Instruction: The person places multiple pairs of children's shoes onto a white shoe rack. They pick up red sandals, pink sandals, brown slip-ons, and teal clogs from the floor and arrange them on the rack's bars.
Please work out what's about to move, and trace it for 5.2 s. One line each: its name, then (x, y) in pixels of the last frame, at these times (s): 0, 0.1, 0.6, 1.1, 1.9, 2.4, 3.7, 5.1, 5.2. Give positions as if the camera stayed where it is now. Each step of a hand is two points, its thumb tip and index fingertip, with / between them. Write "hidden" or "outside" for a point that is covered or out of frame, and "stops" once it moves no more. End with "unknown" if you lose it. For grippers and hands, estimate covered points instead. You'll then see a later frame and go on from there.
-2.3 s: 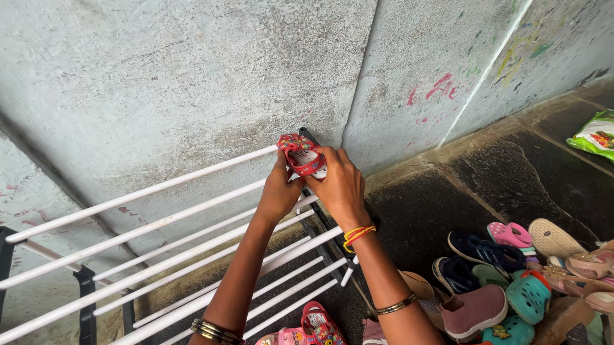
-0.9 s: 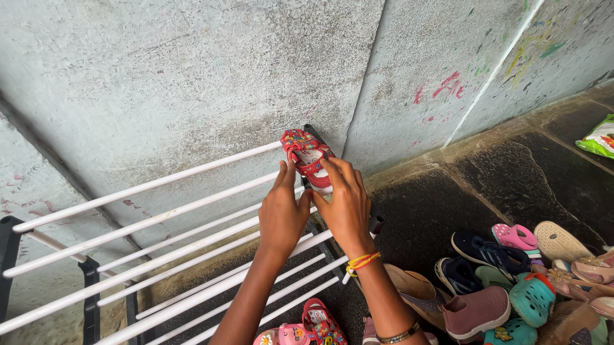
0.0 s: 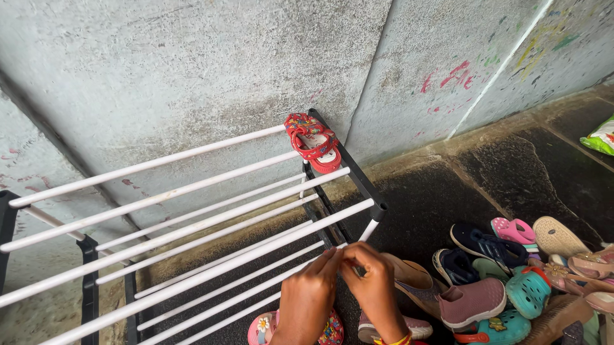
red patterned child's sandal: (331, 329) (331, 329) (321, 320) (318, 314) (308, 311) (216, 198) (255, 159) (250, 155) (249, 156)
left hand: (328, 276)/(338, 250) (325, 282)/(335, 258) (307, 305)/(316, 293) (315, 315)/(305, 281) (339, 326)/(319, 265) (274, 219)/(250, 179) (287, 192)/(269, 171) (280, 186)/(269, 169) (280, 185)/(268, 170)
right hand: (339, 261)/(341, 256) (337, 269)/(337, 265) (318, 300)/(316, 289) (321, 296)/(315, 293) (341, 268)/(322, 264) (292, 169)/(283, 157) (289, 187)/(293, 139) (303, 177)/(296, 168) (303, 177)/(296, 168)

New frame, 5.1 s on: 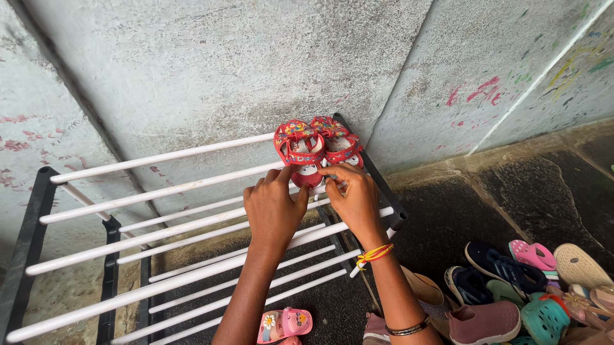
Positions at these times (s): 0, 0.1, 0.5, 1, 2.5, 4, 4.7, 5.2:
left hand: (305, 187)/(296, 169) (305, 186)/(294, 169) (307, 187)/(291, 172) (309, 186)/(293, 169) (305, 184)/(279, 151) (304, 183)/(275, 149) stops
right hand: (328, 180)/(322, 170) (328, 179)/(321, 170) (354, 163)/(355, 135) (334, 171)/(349, 137) (335, 173)/(352, 145) (333, 174)/(355, 137) stops

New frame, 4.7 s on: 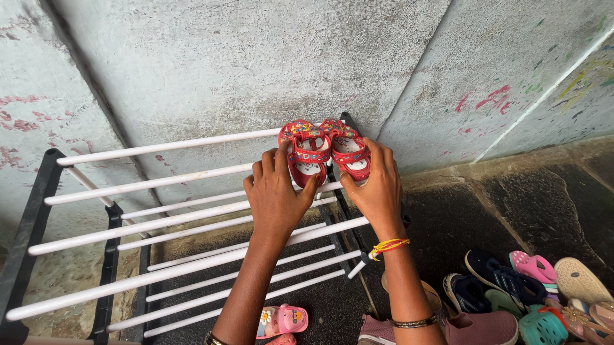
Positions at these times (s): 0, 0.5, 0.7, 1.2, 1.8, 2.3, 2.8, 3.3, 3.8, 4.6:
left hand: (316, 181)/(286, 141) (316, 184)/(285, 144) (316, 183)/(285, 144) (315, 178)/(286, 142) (322, 183)/(288, 142) (320, 183)/(288, 143) (321, 189)/(285, 146) (324, 222)/(315, 184) (321, 255)/(323, 230) (296, 305)/(296, 287)
right hand: (345, 173)/(366, 139) (345, 173)/(366, 139) (346, 172)/(366, 139) (346, 176)/(367, 140) (346, 177)/(368, 140) (346, 178)/(368, 140) (343, 179)/(367, 146) (328, 212)/(328, 198) (330, 244)/(327, 237) (300, 300)/(298, 297)

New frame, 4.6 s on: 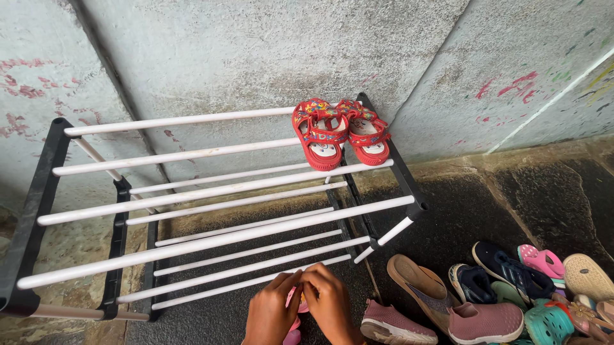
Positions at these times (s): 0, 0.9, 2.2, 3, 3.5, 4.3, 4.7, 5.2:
pink child's sandal with daisy: (297, 300) (289, 298) (310, 293) (269, 171) (271, 152) (269, 147) (270, 142) (270, 140)
left hand: (299, 288)/(301, 271) (289, 300)/(290, 285) (331, 304)/(332, 274) (275, 177)/(259, 150) (271, 172)/(255, 144) (273, 172)/(257, 137) (268, 171)/(259, 136) (270, 168)/(260, 131)
right hand: (304, 284)/(302, 281) (298, 288)/(293, 284) (337, 290)/(337, 271) (301, 165)/(301, 146) (300, 144)/(302, 131) (280, 177)/(286, 146) (289, 165)/(289, 145) (289, 163)/(288, 139)

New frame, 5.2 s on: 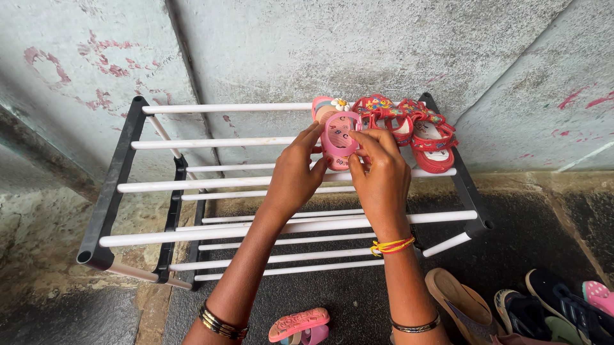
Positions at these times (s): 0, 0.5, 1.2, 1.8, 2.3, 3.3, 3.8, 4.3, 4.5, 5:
left hand: (329, 160)/(323, 123) (326, 160)/(323, 122) (337, 163)/(321, 121) (336, 161)/(320, 120) (335, 161)/(317, 122) (330, 157)/(320, 118) (334, 184)/(331, 153) (335, 212)/(340, 182) (336, 225)/(342, 196) (330, 257)/(344, 237)
right hand: (350, 157)/(352, 133) (349, 157)/(351, 132) (347, 156)/(352, 128) (344, 158)/(352, 125) (346, 155)/(353, 127) (352, 159)/(355, 132) (346, 179)/(347, 158) (343, 203)/(344, 188) (348, 216)/(347, 203) (341, 255)/(346, 242)

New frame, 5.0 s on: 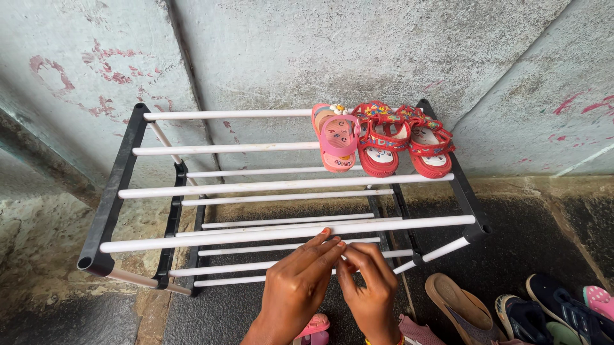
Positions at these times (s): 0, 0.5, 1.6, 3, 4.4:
pink child's sandal with daisy: (315, 328) (315, 328) (310, 330) (285, 150) (289, 140)
left hand: (327, 263)/(341, 243) (326, 276)/(332, 257) (296, 325)/(311, 293) (307, 209)/(273, 144) (310, 171)/(276, 131)
right hand: (339, 260)/(343, 247) (329, 272)/(332, 264) (310, 336)/(310, 314) (317, 183)/(328, 162) (329, 174)/(338, 140)

